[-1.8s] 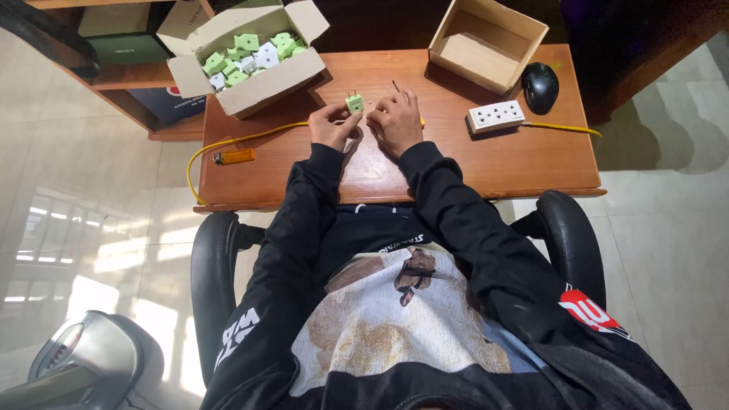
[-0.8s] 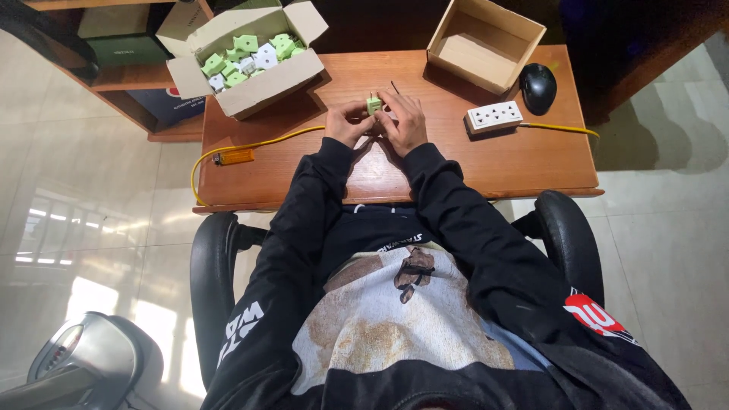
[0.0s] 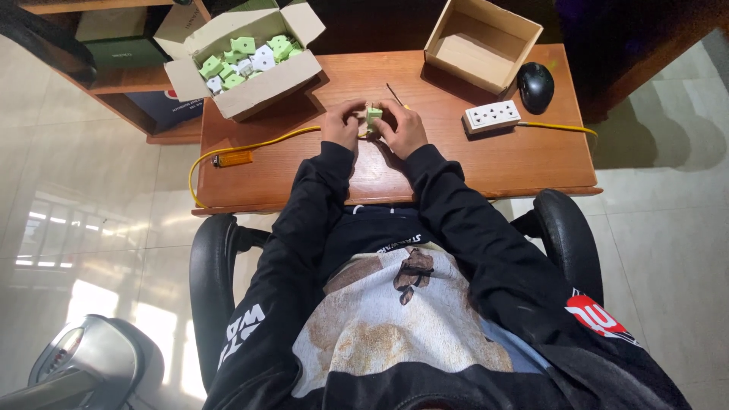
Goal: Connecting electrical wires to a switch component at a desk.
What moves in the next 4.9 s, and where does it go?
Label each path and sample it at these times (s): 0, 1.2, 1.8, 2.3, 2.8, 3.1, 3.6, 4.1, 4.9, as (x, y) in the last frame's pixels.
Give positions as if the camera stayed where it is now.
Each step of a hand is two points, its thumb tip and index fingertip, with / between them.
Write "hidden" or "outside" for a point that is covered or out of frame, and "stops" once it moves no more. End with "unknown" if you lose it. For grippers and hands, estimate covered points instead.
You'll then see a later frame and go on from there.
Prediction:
green electrical plug: (374, 115) (377, 111) (379, 107) (377, 109) (371, 108) (364, 101) (370, 103) stops
yellow and red screwdriver: (401, 101) hidden hidden hidden (405, 113) (411, 107) (407, 114) stops
left hand: (352, 117)/(365, 97) (374, 105)/(376, 105) (383, 113)/(378, 104) (383, 121)/(377, 104) (381, 121)/(373, 109) (373, 112)/(362, 103) (376, 112)/(366, 104) stops
right hand: (371, 118)/(373, 102) (377, 112)/(383, 97) (378, 111)/(381, 96) (376, 111)/(380, 97) (403, 117)/(408, 109) (416, 105)/(412, 102) (407, 116)/(408, 108) (404, 118)/(415, 114) (407, 116)/(420, 112)

